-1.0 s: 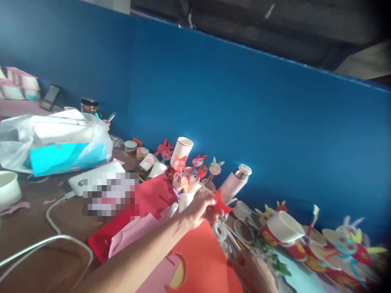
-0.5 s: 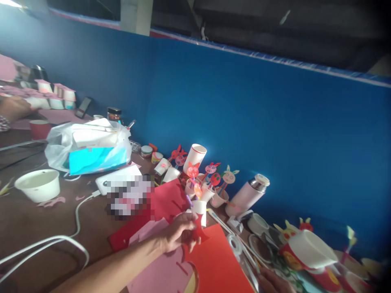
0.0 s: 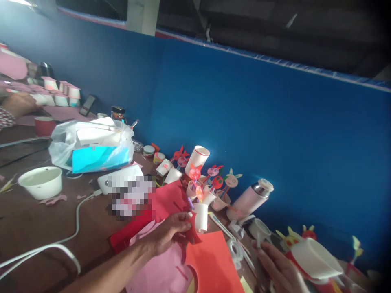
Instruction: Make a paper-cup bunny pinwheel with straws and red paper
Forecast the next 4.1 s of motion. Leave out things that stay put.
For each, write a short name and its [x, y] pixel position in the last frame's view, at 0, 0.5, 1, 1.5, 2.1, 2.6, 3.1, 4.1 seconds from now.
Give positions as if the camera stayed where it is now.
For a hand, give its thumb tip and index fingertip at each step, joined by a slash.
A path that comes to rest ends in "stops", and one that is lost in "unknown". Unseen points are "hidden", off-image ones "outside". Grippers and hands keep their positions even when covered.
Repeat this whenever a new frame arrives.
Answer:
small red paper cutout: [191, 230] [195, 246] [191, 227] [191, 221] [187, 215] [182, 211] [186, 214] [185, 222]
black-handled scissors: hidden [196, 230] [193, 219] [208, 223] [208, 229] hidden hidden [192, 238]
left hand: [193, 227]/[193, 227] [200, 244]/[196, 250] [194, 225]/[192, 232] [191, 221]/[186, 223] [188, 219]/[181, 221] [182, 214]/[179, 217] [185, 219]/[182, 223] [186, 226]/[186, 230]

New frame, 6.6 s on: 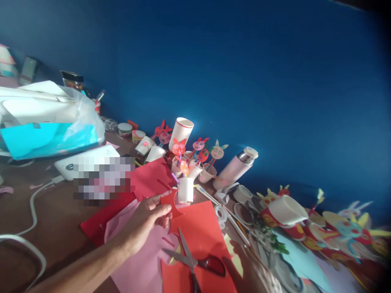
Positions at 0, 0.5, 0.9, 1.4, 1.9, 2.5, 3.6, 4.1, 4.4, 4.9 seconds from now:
small red paper cutout: [170, 203] [172, 206] [173, 208] [174, 209] [173, 204] [173, 229] hidden hidden hidden hidden
orange-red paper sheet with cut edge: [202, 244] [187, 253] [186, 252] stops
white marker pen: hidden [206, 219] [206, 219] [206, 219] [205, 220] [194, 225] [180, 211] stops
left hand: [171, 205]/[172, 207] [172, 207]/[174, 206] [175, 208]/[176, 203] [175, 210]/[176, 206] [173, 208]/[175, 207] [181, 230]/[186, 232] [175, 211]/[171, 220] unknown

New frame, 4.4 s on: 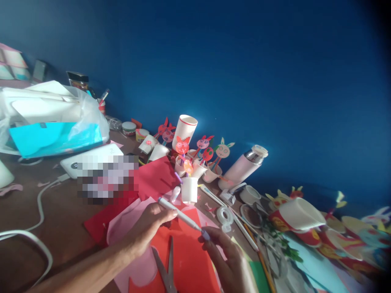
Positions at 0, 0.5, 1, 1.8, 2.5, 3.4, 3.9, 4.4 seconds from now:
small red paper cutout: hidden hidden hidden hidden hidden [182, 232] [178, 260] [168, 262]
white marker pen: [178, 215] [178, 213] [177, 212] [178, 213] [181, 220] [238, 221] [214, 198] [214, 198]
lavender pen cap: [206, 235] [211, 233] [215, 231] [206, 232] [203, 236] hidden hidden hidden
clear glue tube: [175, 194] [175, 194] [175, 194] [175, 194] [175, 194] [175, 194] [174, 195] [190, 203]
right hand: [207, 240]/[201, 232] [211, 213]/[204, 211] [189, 151]/[190, 149] [202, 199]/[199, 199] [203, 238]/[203, 237] [229, 212]/[230, 212] [184, 198]/[186, 188] [200, 202]/[199, 197]

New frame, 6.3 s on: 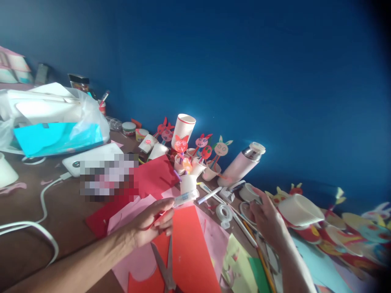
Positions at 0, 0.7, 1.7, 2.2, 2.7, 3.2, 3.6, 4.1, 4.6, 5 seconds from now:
small red paper cutout: [159, 220] [160, 221] [167, 227] [168, 229] [168, 234] [163, 224] [167, 234] [172, 223] [177, 213] [180, 217]
clear glue tube: [186, 198] [188, 203] [192, 215] [190, 217] [196, 220] [188, 204] [193, 213] [206, 189] [203, 190] [203, 190]
left hand: [174, 201]/[170, 211] [177, 203]/[174, 213] [183, 211]/[182, 216] [184, 214]/[182, 221] [186, 217]/[186, 225] [180, 207]/[169, 218] [184, 213]/[186, 220] [176, 202]/[178, 213] [178, 213]/[180, 203] [181, 217]/[182, 207]
right hand: [253, 201]/[251, 189] [228, 216]/[227, 215] [209, 221]/[205, 210] [207, 223]/[202, 216] [213, 224]/[209, 215] [253, 200]/[247, 197] [194, 214]/[193, 209] [207, 185]/[207, 187] [220, 202]/[217, 195] [200, 224]/[193, 217]

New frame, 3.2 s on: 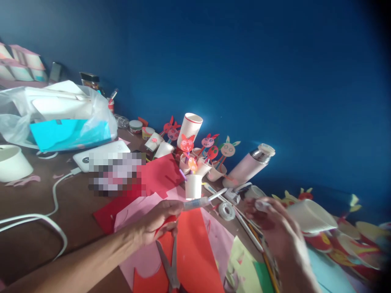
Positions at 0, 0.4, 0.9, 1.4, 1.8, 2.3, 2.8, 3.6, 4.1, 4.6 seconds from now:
small red paper cutout: [169, 222] [172, 233] [177, 222] [182, 212] [185, 216] [186, 218] [187, 219] [184, 222] [187, 218] [186, 218]
clear glue tube: [195, 204] [199, 213] [211, 190] stops
left hand: [186, 207]/[175, 217] [190, 213]/[191, 220] [181, 201]/[183, 212] [184, 212]/[185, 202] [186, 216]/[188, 207] [188, 214]/[189, 218] [185, 212]/[183, 217] [185, 212]/[184, 220] [190, 215]/[187, 220] [190, 217]/[186, 218]
right hand: [261, 203]/[256, 200] [200, 214]/[198, 209] [213, 186]/[212, 187] [226, 203]/[223, 196] [206, 224]/[199, 217] [194, 225]/[190, 218] [202, 214]/[203, 208] [192, 226]/[192, 219] [191, 227]/[192, 216] [203, 226]/[205, 212]

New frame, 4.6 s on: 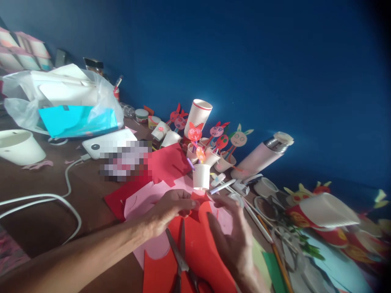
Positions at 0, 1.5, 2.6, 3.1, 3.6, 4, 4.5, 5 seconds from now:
small red paper cutout: [195, 205] [202, 201] [203, 203] [203, 206] [205, 229] [204, 232] [205, 220] [204, 215]
left hand: [200, 204]/[195, 206] [199, 203]/[196, 203] [205, 209]/[201, 207] [198, 204]/[196, 197] [198, 224]/[205, 226] [204, 233]/[207, 232] [203, 225]/[205, 207] [212, 227]/[206, 222]
right hand: [213, 213]/[215, 200] [202, 211]/[203, 219] [202, 209]/[200, 212] [203, 208]/[204, 219] [206, 227]/[207, 235] [208, 227]/[211, 236] [211, 225]/[209, 232] [207, 221]/[213, 230]

